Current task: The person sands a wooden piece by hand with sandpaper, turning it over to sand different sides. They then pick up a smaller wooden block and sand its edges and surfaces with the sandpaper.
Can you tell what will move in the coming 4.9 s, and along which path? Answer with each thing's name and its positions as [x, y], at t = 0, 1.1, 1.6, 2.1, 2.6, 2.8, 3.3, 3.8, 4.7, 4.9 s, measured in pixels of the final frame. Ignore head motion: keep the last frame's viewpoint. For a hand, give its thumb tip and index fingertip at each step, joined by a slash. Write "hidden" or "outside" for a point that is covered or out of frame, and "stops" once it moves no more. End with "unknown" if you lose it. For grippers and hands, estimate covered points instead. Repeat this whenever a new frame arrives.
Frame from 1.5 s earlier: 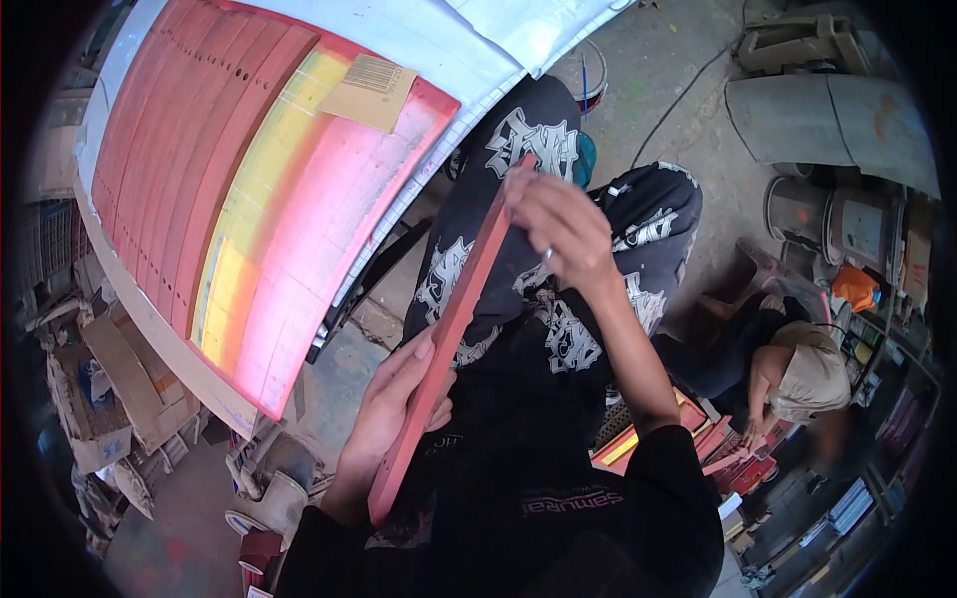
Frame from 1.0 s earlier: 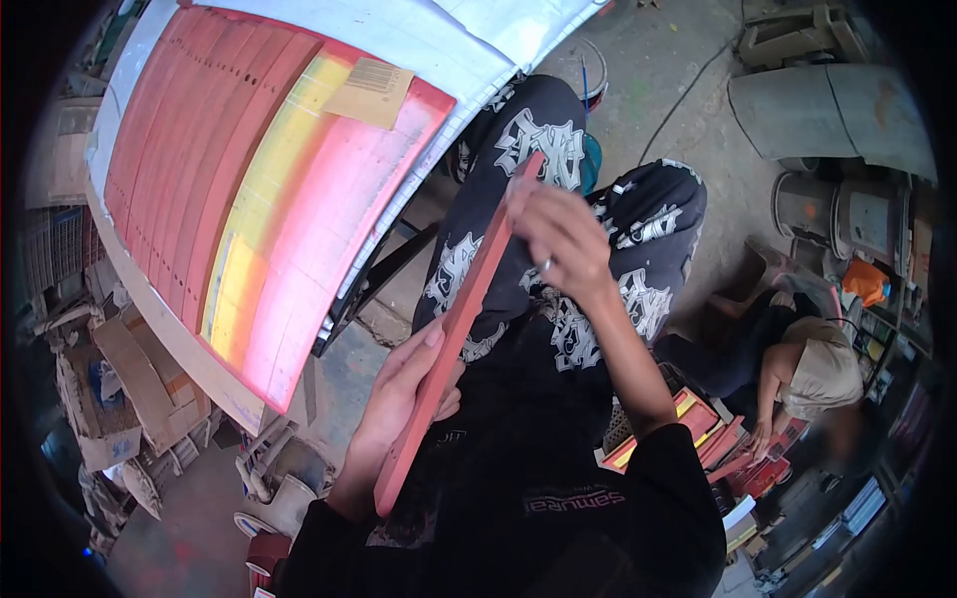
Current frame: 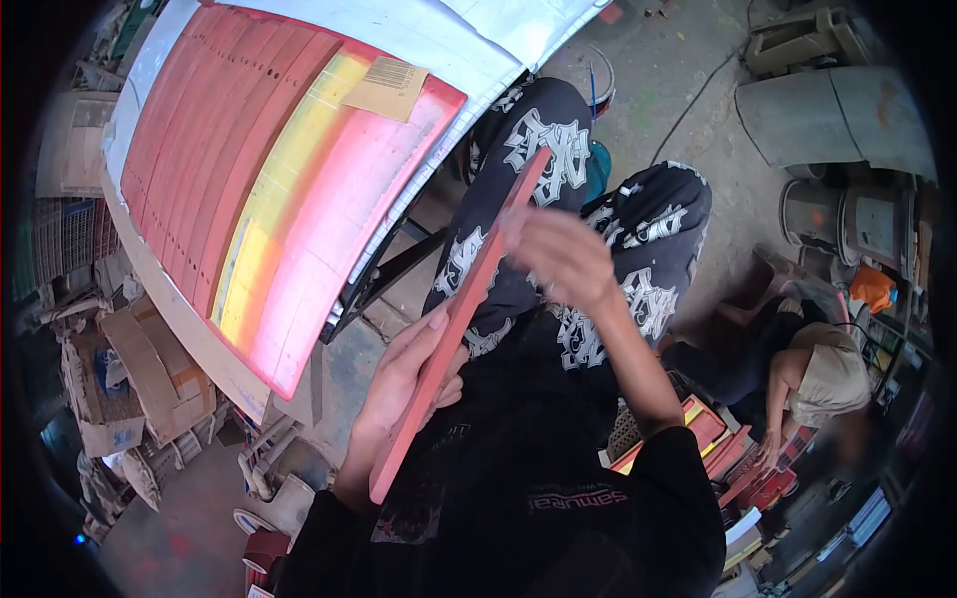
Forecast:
red wooden slat: [459, 317] [477, 303] [494, 289] [498, 277] [498, 275] [498, 268] [500, 265] stops
piece of sandpaper: [514, 227] [489, 280] [520, 249] [461, 369] [497, 295] [459, 375] [453, 374] [461, 349] [480, 312] [457, 377]
left hand: [438, 317]/[475, 297] [459, 285]/[495, 273] [483, 259]/[513, 250] [493, 236]/[523, 232] [498, 217]/[525, 231] [500, 210]/[519, 235] [504, 202]/[518, 230] [503, 202]/[515, 227] [498, 210]/[529, 211] [510, 212]/[529, 201]
right hand: [528, 260]/[515, 244] [518, 309]/[492, 291] [531, 285]/[513, 260] [488, 383]/[456, 376] [501, 326]/[488, 313] [485, 377]/[462, 373] [477, 394]/[448, 396] [474, 358]/[453, 355] [493, 333]/[472, 326] [478, 386]/[451, 385]

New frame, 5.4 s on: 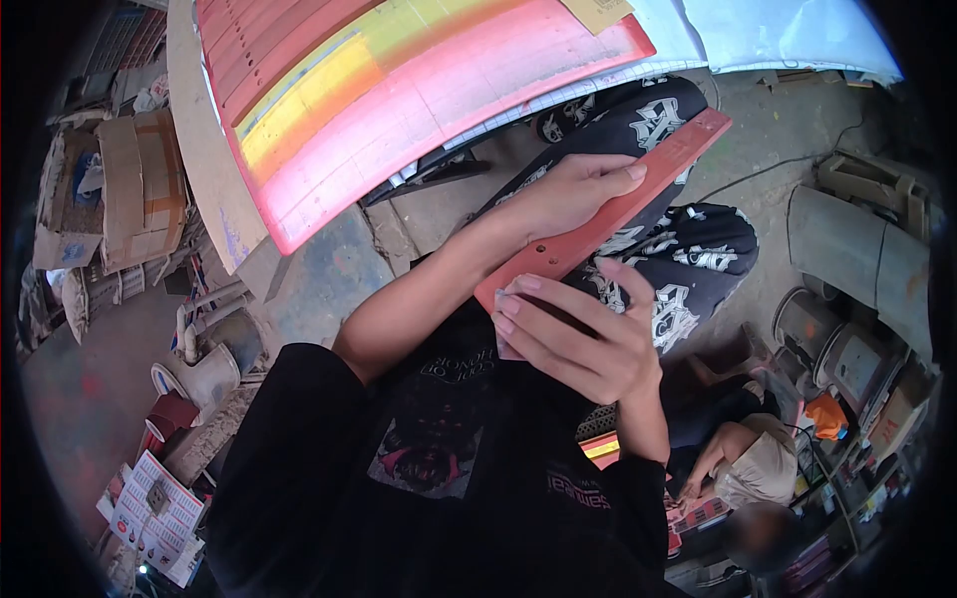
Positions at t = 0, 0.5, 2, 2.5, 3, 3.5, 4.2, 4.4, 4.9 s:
red wooden slat: [606, 218] [606, 218] [570, 238] [564, 227] [565, 220] [567, 207] [563, 201] stops
piece of sandpaper: [510, 318] [511, 314] [605, 223] [594, 225] [629, 193] [690, 160] [677, 158] [697, 155] [658, 166]
left hand: [644, 174]/[652, 178] [644, 174]/[648, 174] [583, 209]/[593, 203] [565, 208]/[576, 205] [560, 203]/[569, 200] [559, 195]/[570, 189] [550, 190]/[561, 189] [544, 185]/[560, 192] [552, 180]/[562, 188]
right hand: [525, 337]/[512, 326] [518, 337]/[507, 324] [601, 251]/[606, 229] [597, 253]/[594, 237] [632, 225]/[630, 202] [687, 191]/[685, 167] [682, 187]/[683, 166] [690, 177]/[696, 158] [648, 192]/[656, 171]

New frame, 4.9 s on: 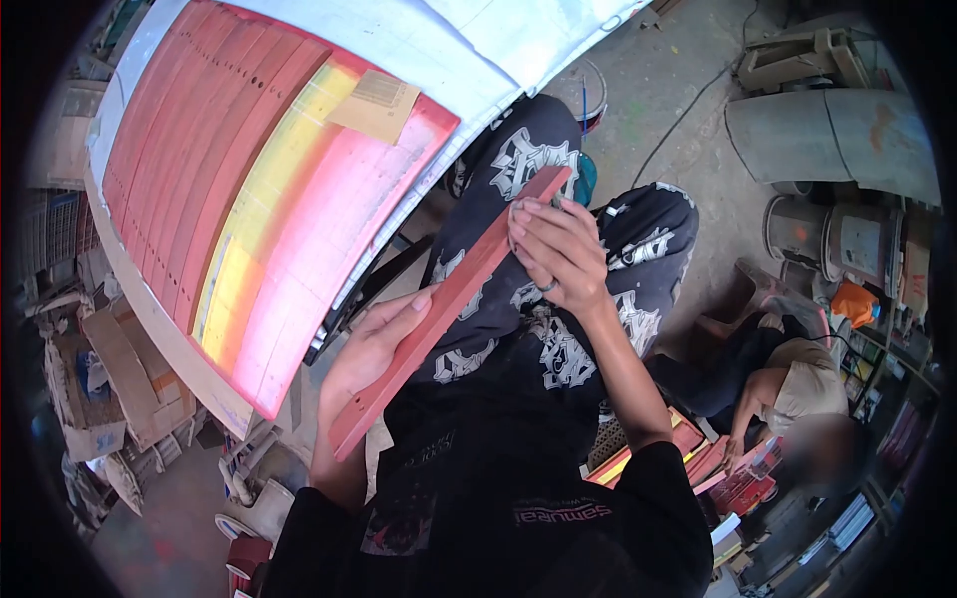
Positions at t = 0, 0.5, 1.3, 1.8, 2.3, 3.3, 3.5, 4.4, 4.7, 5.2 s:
red wooden slat: [447, 305] [452, 318] [466, 289] [460, 288] [447, 294] [629, 314] [695, 359] [423, 471] [488, 444] [538, 440]
piece of sandpaper: [522, 221] [437, 347] [462, 327] [433, 377] [470, 247] [741, 226] [815, 287] [715, 390] [606, 329] [654, 283]
left hand: [425, 294]/[449, 283] [450, 276]/[478, 274] [470, 247]/[485, 227] [462, 245]/[470, 219] [437, 269]/[453, 246] [533, 387]/[546, 331] [605, 396]/[620, 338] [244, 445]/[474, 276] [350, 393]/[484, 276] [480, 383]/[545, 302]
right hand: [525, 249]/[518, 231] [448, 373]/[425, 366] [474, 351]/[456, 340] [453, 397]/[436, 393] [486, 271]/[469, 254] [742, 297]/[727, 235] [807, 384]/[788, 306] [640, 421]/[677, 421] [500, 366]/[516, 404] [538, 322]/[566, 314]

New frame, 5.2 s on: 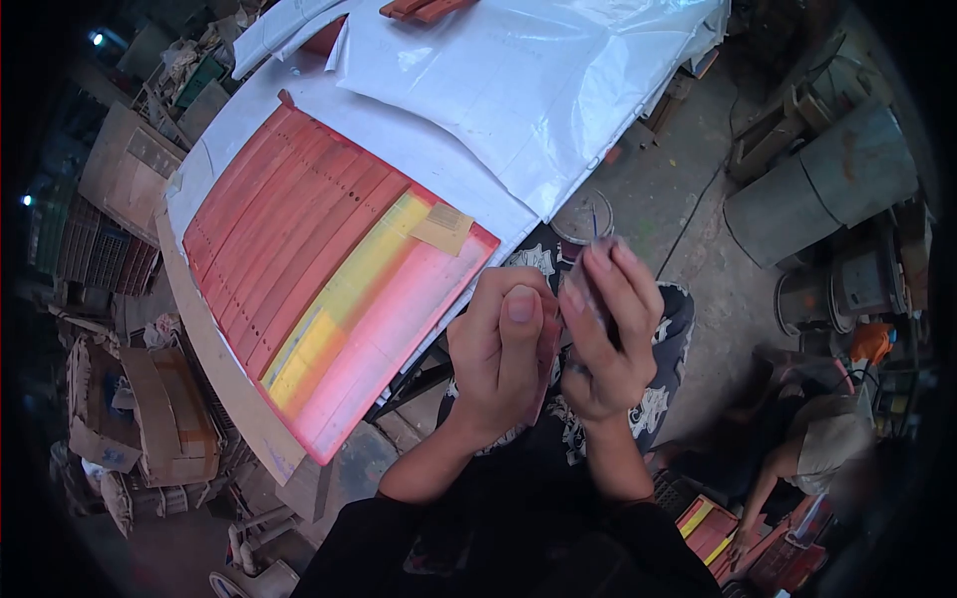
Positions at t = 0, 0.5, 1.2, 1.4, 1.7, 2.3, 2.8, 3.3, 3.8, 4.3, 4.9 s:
red wooden slat: [546, 351] [551, 367] [493, 377] [413, 397] [410, 375] [395, 342] [496, 316] [622, 356] [665, 364] [604, 315] [581, 346]
piece of sandpaper: [594, 284] [602, 303] [637, 274] [605, 291] [544, 319] [536, 330] [615, 278] [707, 285] [732, 289] [747, 312] [610, 312]
left hand: [519, 294]/[544, 294] [534, 285]/[552, 290] [452, 354]/[463, 307] [214, 401]/[265, 366] [239, 399]/[273, 346] [241, 336]/[276, 271] [367, 320]/[391, 289] [469, 383]/[487, 357] [567, 435]/[566, 393] [577, 350]/[602, 324] [571, 372]/[588, 345]
right hand: [546, 321]/[551, 290] [551, 316]/[543, 316] [628, 282]/[667, 237] [597, 314]/[593, 279] [531, 348]/[533, 311] [522, 376]/[525, 334] [665, 301]/[625, 287] [760, 345]/[714, 299] [744, 373]/[708, 309] [727, 334]/[805, 307] [613, 340]/[602, 328]

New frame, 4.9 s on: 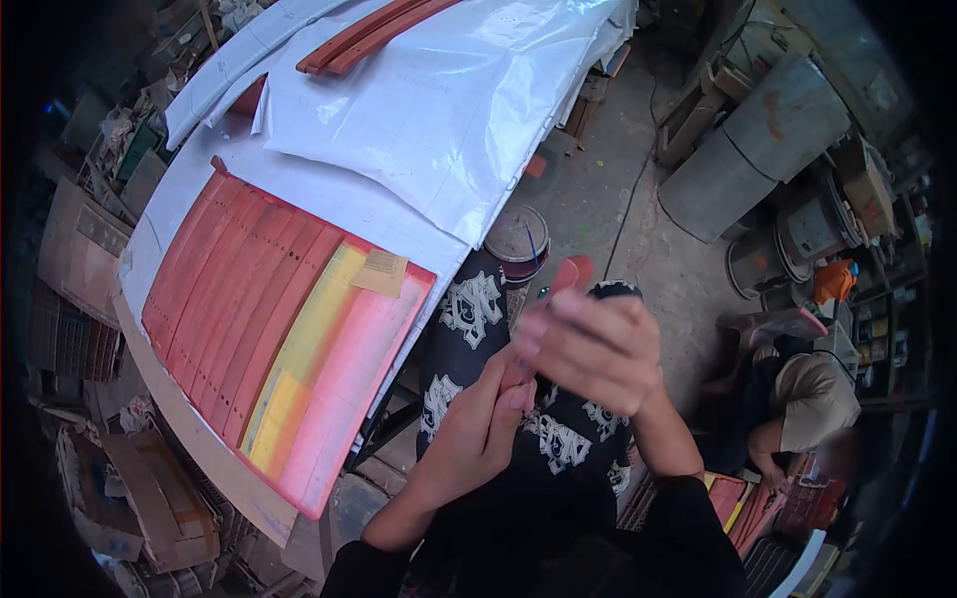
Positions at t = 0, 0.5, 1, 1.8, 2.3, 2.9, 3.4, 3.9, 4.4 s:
red wooden slat: [523, 359] [535, 349] [540, 370] [558, 372] [442, 367] [468, 352] [455, 359] [466, 390] [485, 383]
piece of sandpaper: [541, 321] [582, 259] [580, 301] [606, 257] [533, 286] [511, 266] [499, 303] [502, 308] [509, 297]
left hand: [519, 384]/[531, 356] [525, 391]/[529, 347] [534, 397]/[537, 351] [542, 416]/[549, 373] [428, 400]/[412, 279] [462, 395]/[434, 278] [473, 404]/[423, 286] [492, 411]/[426, 286] [504, 407]/[452, 286]
right hand: [551, 347]/[535, 338] [583, 301]/[569, 276] [615, 331]/[585, 310] [661, 297]/[620, 258] [532, 332]/[528, 299] [483, 352]/[479, 300] [468, 386]/[468, 337] [481, 405]/[470, 365] [499, 384]/[488, 347]

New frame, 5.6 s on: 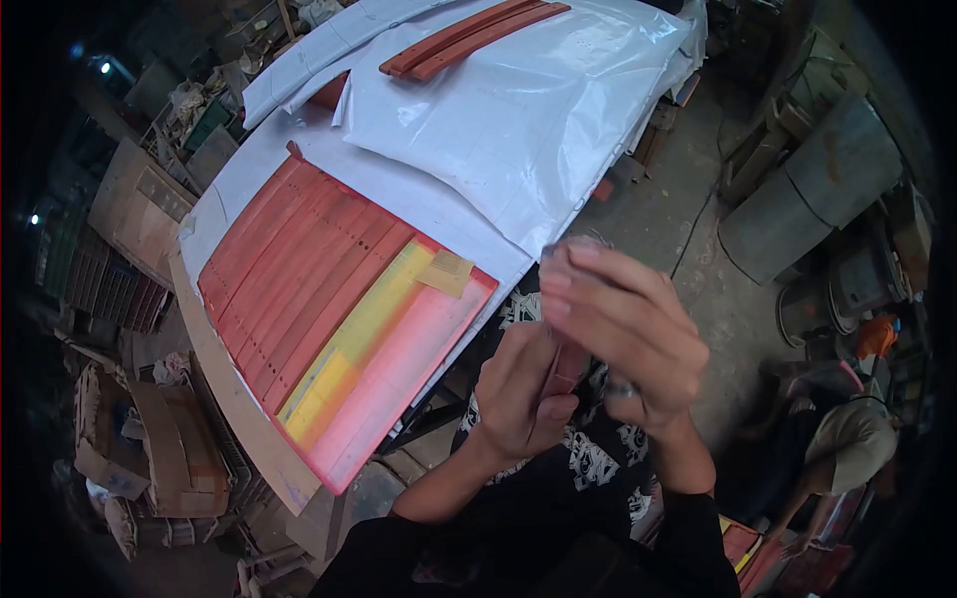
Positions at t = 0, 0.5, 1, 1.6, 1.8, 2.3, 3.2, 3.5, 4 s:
red wooden slat: [565, 368] [577, 376] [581, 376] [557, 379] [549, 388] [398, 377] [467, 353] [474, 360] [472, 362]
piece of sandpaper: [558, 269] [565, 278] [571, 275] [563, 264] [550, 289] [654, 253] [506, 235] [550, 258] [546, 291]
left hand: [581, 399]/[558, 317] [602, 399]/[579, 332] [607, 404]/[579, 331] [568, 419]/[556, 328] [558, 419]/[544, 324] [351, 375]/[362, 307] [407, 327]/[465, 306] [423, 332]/[481, 317] [426, 337]/[481, 317]
right hand: [581, 359]/[552, 307] [600, 394]/[560, 322] [606, 379]/[561, 329] [595, 355]/[566, 291] [582, 362]/[558, 306] [666, 310]/[656, 248] [464, 309]/[439, 274] [495, 315]/[462, 307] [490, 334]/[462, 336]

